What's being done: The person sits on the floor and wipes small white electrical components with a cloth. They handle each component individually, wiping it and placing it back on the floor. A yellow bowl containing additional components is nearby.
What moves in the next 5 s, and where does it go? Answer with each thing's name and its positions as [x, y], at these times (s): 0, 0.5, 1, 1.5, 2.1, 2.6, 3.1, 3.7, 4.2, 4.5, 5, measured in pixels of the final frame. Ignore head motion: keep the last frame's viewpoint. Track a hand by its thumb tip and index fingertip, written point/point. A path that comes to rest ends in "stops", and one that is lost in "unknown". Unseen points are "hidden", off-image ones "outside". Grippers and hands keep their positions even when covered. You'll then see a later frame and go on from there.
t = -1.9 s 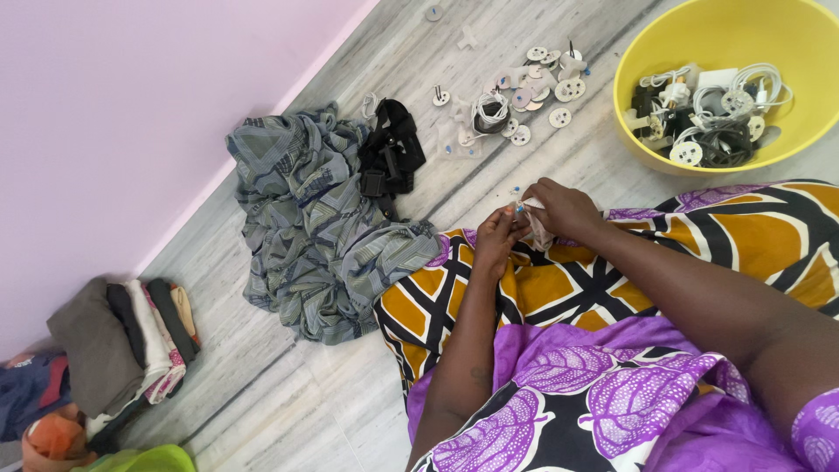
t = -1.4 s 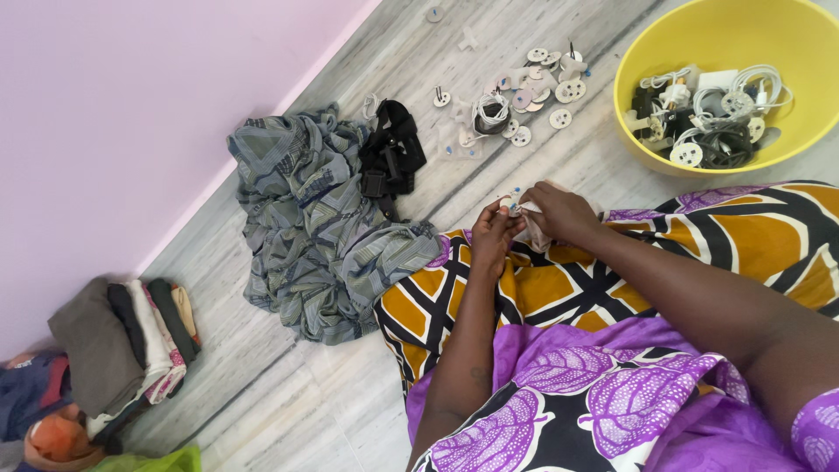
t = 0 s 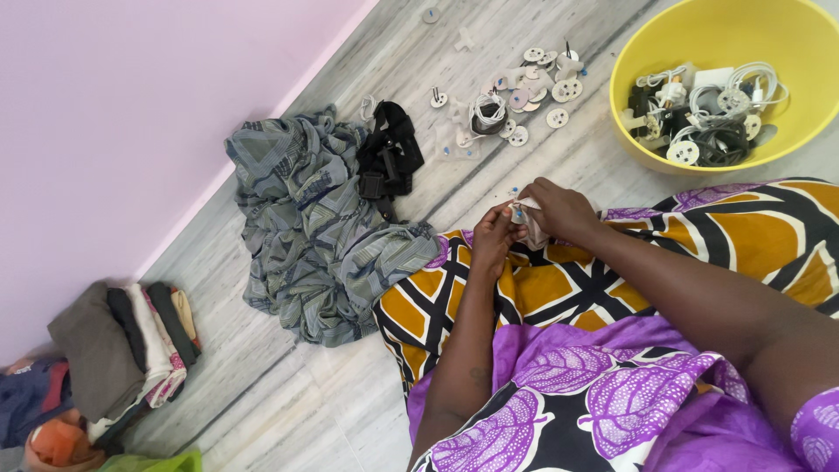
left hand: [509, 209]/[515, 202] [498, 206]/[516, 212] [511, 210]/[525, 211] [507, 208]/[516, 201] [509, 209]/[515, 202] [512, 210]/[518, 204] [513, 210]/[528, 213] [508, 208]/[523, 214] [507, 209]/[519, 211] [502, 206]/[512, 203] [515, 210]/[519, 197]

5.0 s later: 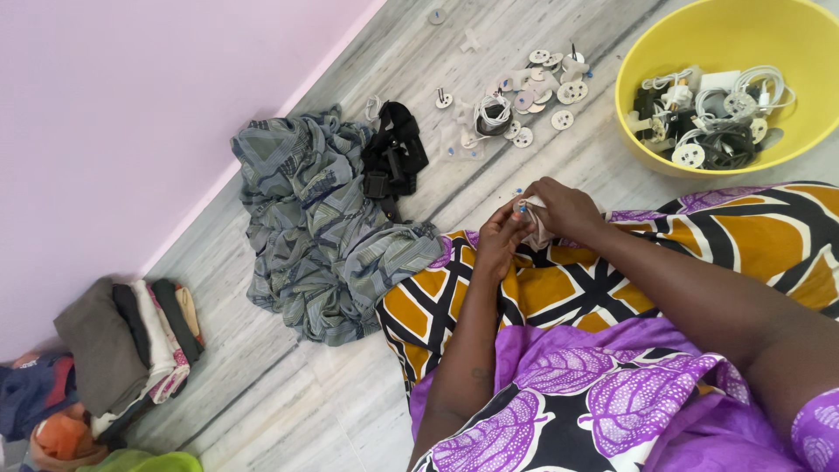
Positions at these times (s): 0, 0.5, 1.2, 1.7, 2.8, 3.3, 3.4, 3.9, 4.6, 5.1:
small white component with blue tip: [520, 207] [516, 210] [519, 207] [509, 202] [510, 199] [517, 201] [507, 193] [502, 188] [500, 189] [504, 196]
left hand: [514, 213]/[518, 199] [507, 209]/[513, 205] [507, 209]/[517, 205] [502, 205]/[508, 199] [512, 195]/[521, 187] [520, 193]/[529, 185] [515, 190]/[522, 180] stops
right hand: [529, 213]/[528, 198] [528, 213]/[526, 197] [528, 211]/[526, 195] [526, 212]/[523, 195] [530, 200]/[531, 187] stops

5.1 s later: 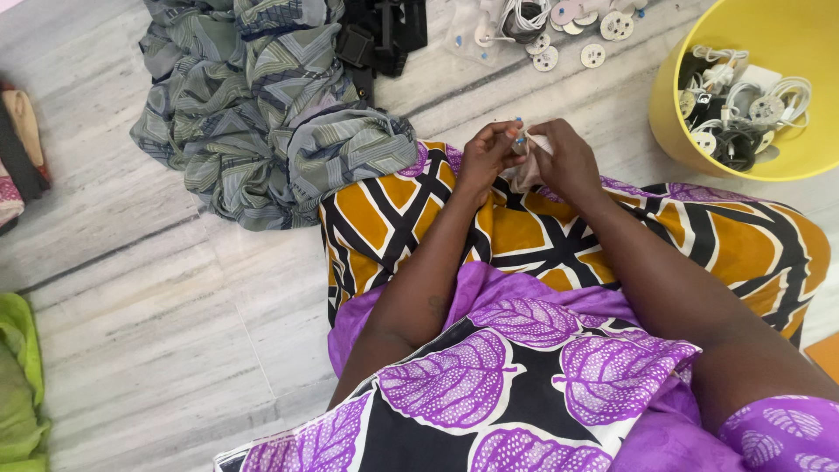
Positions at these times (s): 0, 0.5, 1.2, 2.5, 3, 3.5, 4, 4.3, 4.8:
pale pink wiping cloth: [527, 168] [523, 168] [523, 168] [532, 173] [542, 166] [564, 152] [553, 163] [540, 166] [559, 160]
small white component with blue tip: [519, 138] [515, 138] [517, 130] [755, 103] stops
coiled thick white cable: [528, 13] [528, 13] [528, 13] [528, 13] [550, 42] [510, 97] [528, 142] [523, 135] [535, 133]
coiled black cable: [524, 25] [524, 25] [524, 25] [524, 25] [541, 57] [533, 83] stops
left hand: [511, 130]/[519, 125] [508, 129]/[511, 118] [514, 132]/[520, 121] outside [527, 48]/[531, 20] [497, 113]/[484, 101] [525, 153]/[517, 132] [518, 142]/[511, 124] [520, 144]/[519, 125]
right hand: [530, 148]/[532, 132] [528, 151]/[529, 134] [530, 145]/[533, 131] [532, 169]/[533, 157] [528, 172]/[528, 162] [569, 116]/[575, 104] [548, 145]/[554, 131] [545, 140]/[551, 128] [566, 124]/[570, 114]

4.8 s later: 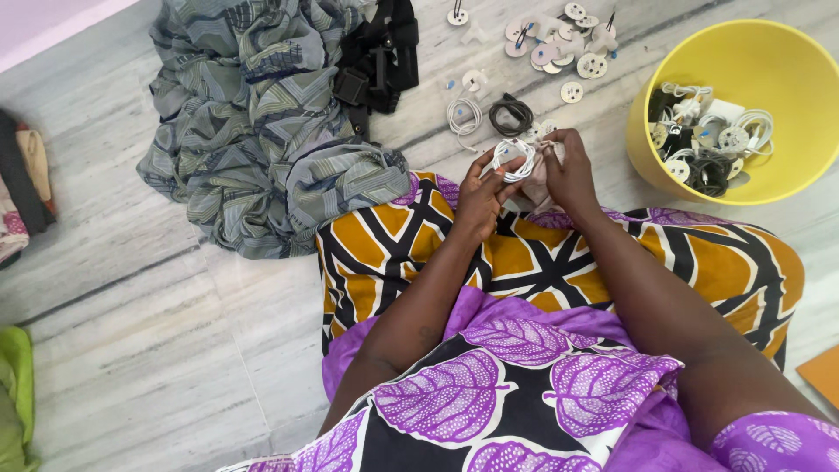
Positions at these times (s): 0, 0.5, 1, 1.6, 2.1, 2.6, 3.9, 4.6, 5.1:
pale pink wiping cloth: [537, 184] [544, 181] [526, 184] [518, 177] [538, 182] [531, 183] [539, 179] [520, 191] [524, 181]
coiled thick white cable: [514, 159] [517, 173] [504, 174] [496, 175] [515, 177] [497, 171] [516, 173] [483, 142] [506, 158]
left hand: [501, 169]/[500, 151] [504, 170]/[512, 154] [494, 165]/[479, 151] [504, 166]/[499, 150] [515, 172]/[517, 158] [502, 167]/[494, 154] [514, 172]/[522, 165] [480, 151]/[484, 141] [497, 155]/[506, 155]
right hand: [543, 151]/[546, 142] [555, 143]/[560, 138] [526, 158]/[534, 148] [520, 170]/[516, 156] [533, 155]/[532, 144] [534, 155]/[536, 145] [540, 147]/[548, 139] [519, 170]/[522, 162] [527, 154]/[531, 146]

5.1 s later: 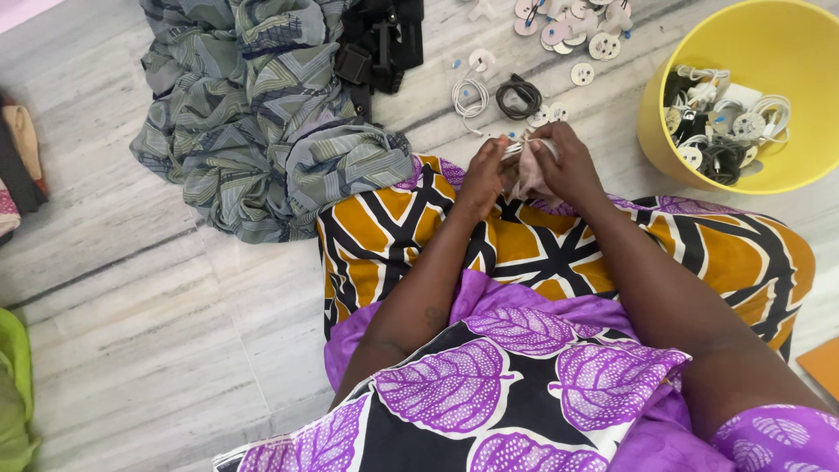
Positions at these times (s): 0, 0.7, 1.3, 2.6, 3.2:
pale pink wiping cloth: [530, 172] [549, 168] [515, 180] [549, 180] [487, 176]
coiled thick white cable: [513, 148] [518, 164] [503, 143] [732, 95] [732, 95]
left hand: [502, 145]/[512, 145] [514, 163]/[513, 130] [499, 149]/[502, 128] [508, 157]/[516, 145] [461, 157]/[460, 150]
right hand: [534, 145]/[538, 136] [546, 138]/[553, 127] [515, 167]/[519, 155] [562, 145]/[551, 150] [663, 185]/[666, 167]

